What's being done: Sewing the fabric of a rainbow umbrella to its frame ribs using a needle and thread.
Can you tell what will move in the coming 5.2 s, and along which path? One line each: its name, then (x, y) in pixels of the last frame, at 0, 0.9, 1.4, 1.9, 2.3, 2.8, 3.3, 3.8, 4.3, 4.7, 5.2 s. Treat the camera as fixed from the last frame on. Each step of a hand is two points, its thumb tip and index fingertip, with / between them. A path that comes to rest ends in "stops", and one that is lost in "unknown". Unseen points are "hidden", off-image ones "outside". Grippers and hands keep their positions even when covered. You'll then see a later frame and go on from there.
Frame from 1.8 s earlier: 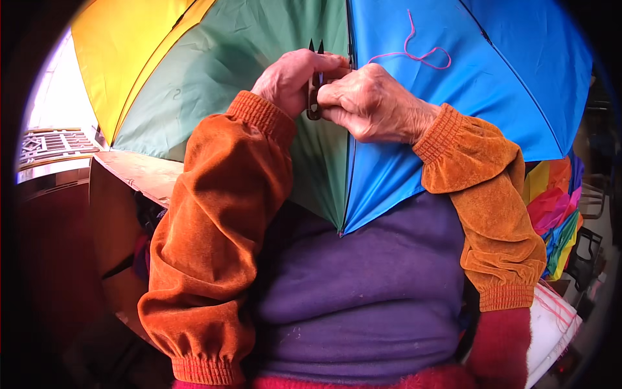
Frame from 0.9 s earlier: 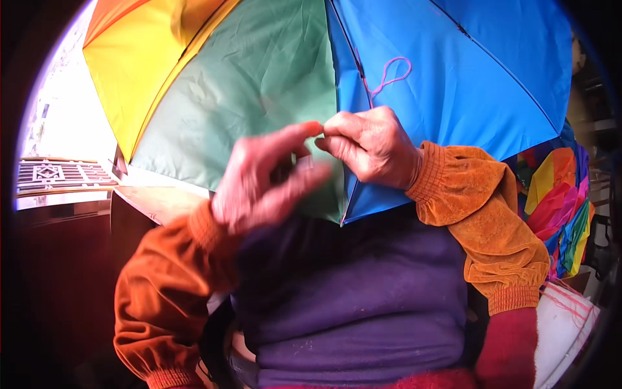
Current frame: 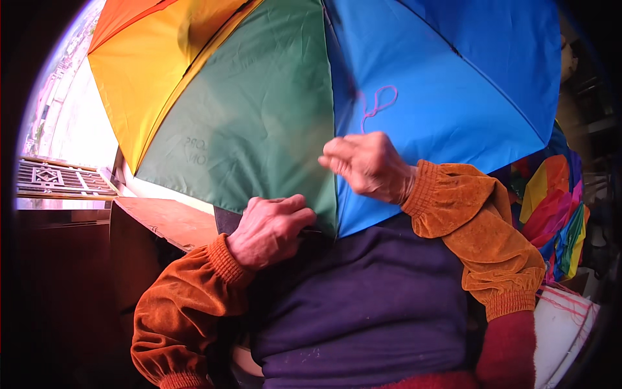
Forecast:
rainbow umbrella: (326, 83) (333, 47) (334, 60) (324, 61) (327, 61) (325, 63) (320, 59) (315, 62) (316, 63) (327, 58) (326, 61)
black thread snips: (309, 231) (335, 127) (308, 129) (315, 141) (319, 146) (321, 142) (319, 132) (341, 144) (325, 133) stops
needle with pink thread: (365, 122) (532, 89) (422, 109) (399, 109) (398, 110) (399, 109) (399, 107) (409, 111) (420, 111) (369, 106) (443, 91)
left hand: (302, 222)/(305, 214) (348, 130)/(342, 131) (336, 125)/(333, 128) (323, 123)/(328, 125) (324, 122)/(327, 125) (325, 117)/(329, 121) (329, 110)/(330, 115) (323, 110)/(324, 119) (331, 109)/(333, 118) (334, 113)/(335, 119) (339, 115)/(340, 120)

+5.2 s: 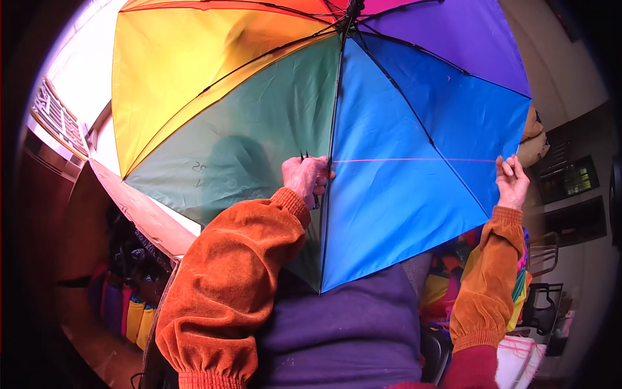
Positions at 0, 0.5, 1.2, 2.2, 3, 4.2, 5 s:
needle with pink thread: (418, 159) (376, 156) (375, 154) (374, 153) (335, 157) (354, 145) (346, 163)
left hand: (323, 159)/(322, 163) (309, 156)/(311, 161) (312, 157)/(315, 161) (314, 155)/(316, 159) (308, 155)/(306, 159) (325, 163)/(323, 166) (321, 161)/(320, 165)
right hand: (507, 152)/(508, 151) (339, 169)/(339, 170) (338, 169)/(336, 171) (332, 163)/(326, 159) (339, 156)/(337, 152) (373, 132)/(376, 136) (353, 158)/(353, 157)

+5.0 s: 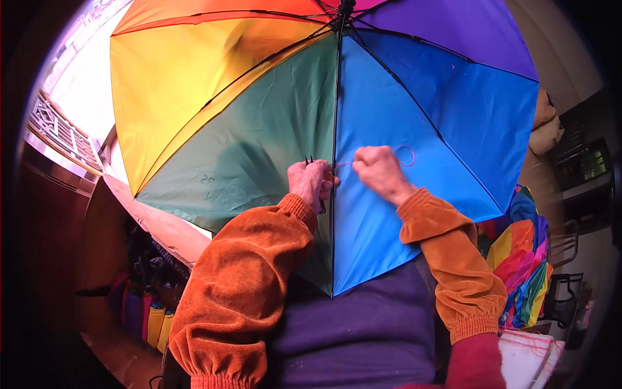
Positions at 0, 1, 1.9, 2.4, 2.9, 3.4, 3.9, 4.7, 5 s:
rainbow umbrella: (328, 107) (317, 113) (326, 99) (333, 103) (335, 98) (332, 90) (328, 93) (319, 104) (319, 105)
black thread snips: (314, 177) (311, 179) (314, 176) (315, 166) (303, 154) (306, 177) (300, 167) (319, 170) (327, 166)
needle with pink thread: (350, 164) (383, 154) (389, 150) (361, 147) (333, 141) (327, 139) (381, 129) (396, 128) (421, 94)
left hand: (325, 164)/(324, 168) (323, 163)/(322, 163) (332, 179)/(323, 172) (323, 170)/(320, 166) (322, 147)/(320, 155) (309, 144)/(308, 152) (309, 158)/(302, 161) (320, 170)/(313, 167) (325, 167)/(320, 167)
right hand: (356, 159)/(357, 158) (340, 164)/(337, 162) (336, 159)/(336, 158) (381, 92)/(378, 105) (342, 153)/(346, 154) (340, 134)/(341, 136) (448, 98)/(444, 98) (463, 75)/(458, 79) (506, 19)/(499, 21)

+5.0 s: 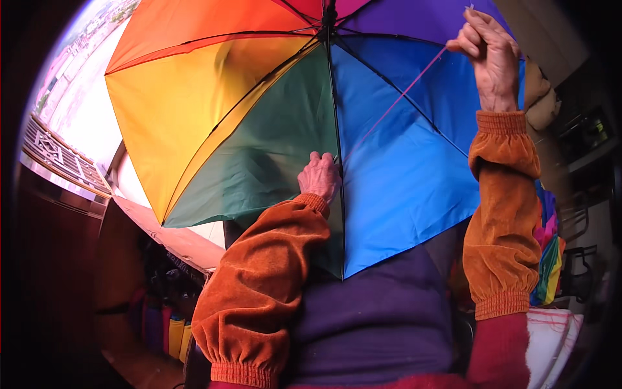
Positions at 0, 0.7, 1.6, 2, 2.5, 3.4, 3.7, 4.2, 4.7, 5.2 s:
rainbow umbrella: (321, 109) (313, 106) (330, 110) (330, 110) (330, 110) (330, 110) (330, 110) (330, 110) (330, 110) (317, 87)
black thread snips: (333, 163) (312, 145) (316, 157) (321, 161) (318, 162) (305, 171) (314, 168) (316, 168) (316, 162) (318, 142)
needle with pink thread: (408, 89) (343, 140) (345, 109) (348, 97) (340, 95) (278, 47) (281, 60) (324, 63) (312, 67) (306, 84)
left hand: (332, 164)/(327, 165) (318, 142)/(319, 149) (330, 157)/(326, 162) (327, 167)/(328, 167) (327, 167)/(326, 168) (315, 166)/(311, 168) (319, 171)/(316, 168) (318, 165)/(317, 166) (319, 163)/(318, 164) (330, 131)/(324, 143)
right hand: (474, 11)/(468, 14) (338, 167)/(341, 165) (368, 60)/(366, 62) (363, 44)/(360, 49) (337, 35)/(334, 39) outside/(252, 0) outside outside outside (332, 91)/(335, 99)

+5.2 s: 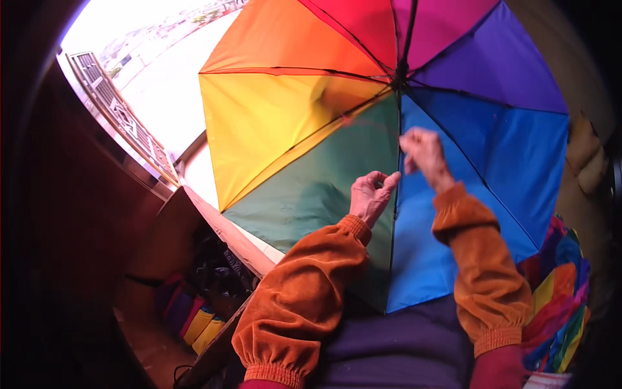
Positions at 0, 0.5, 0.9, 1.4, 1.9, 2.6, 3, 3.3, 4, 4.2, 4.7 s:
rainbow umbrella: (384, 131) (412, 109) (419, 102) (423, 126) (410, 150) (408, 156) (400, 153) (392, 154) (389, 156) (390, 157) (399, 152)
black thread snips: (379, 183) (321, 170) (370, 207) (375, 203) (379, 198) (369, 208) (373, 199) stops
needle with pink thread: (374, 126) (432, 141) (446, 152) (446, 162) (445, 175) (440, 179) (438, 177) (435, 174) (433, 176) (433, 177) (437, 174)
left hand: (391, 174)/(384, 184) (329, 167)/(320, 174) (383, 209)/(375, 217) (392, 208)/(386, 212) (396, 202)/(391, 207) (382, 200)/(383, 203) (387, 192)/(387, 197) (380, 187)/(379, 194) (383, 188)/(383, 197) (385, 190)/(384, 197) (391, 192)/(390, 199)
right hand: (397, 136)/(399, 144) (454, 154)/(455, 156) (449, 167)/(451, 171) (434, 182)/(438, 184) (409, 201)/(410, 202) (401, 210)/(401, 210) (398, 196)/(398, 202) (395, 189)/(399, 201) (395, 188)/(400, 200) (396, 188)/(399, 200) (409, 191)/(413, 195)

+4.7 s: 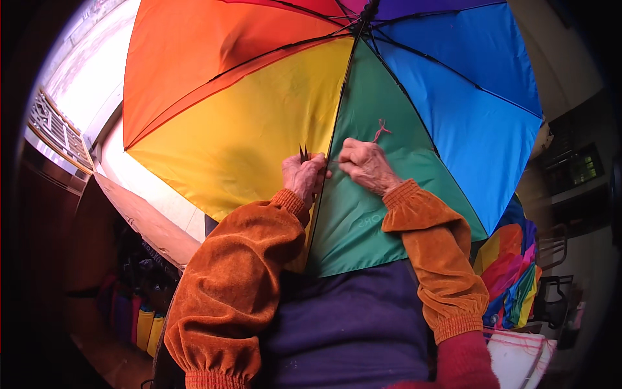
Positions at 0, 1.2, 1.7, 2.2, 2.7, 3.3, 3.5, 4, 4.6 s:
black thread snips: (305, 160) (293, 170) (300, 174) (296, 160) (302, 161) (297, 162) (301, 163) (304, 160) (310, 159)
needle with pink thread: (379, 133) (366, 159) (363, 159) (321, 155) (327, 160) (333, 162) (351, 144) (356, 170) (412, 149)
left hand: (324, 153)/(322, 162) (309, 158)/(309, 161) (316, 156)/(314, 160) (308, 149)/(306, 156) (316, 151)/(315, 158) (317, 154)/(317, 161) (321, 157)/(320, 161) (324, 165)/(321, 165) (327, 165)/(323, 166)
right hand: (345, 152)/(349, 156) (339, 177)/(343, 179) (333, 166)/(333, 169) (325, 149)/(330, 163) (329, 150)/(331, 165) (345, 161)/(349, 163) (364, 140)/(362, 143) (382, 168)/(379, 166) (496, 133)/(493, 135)

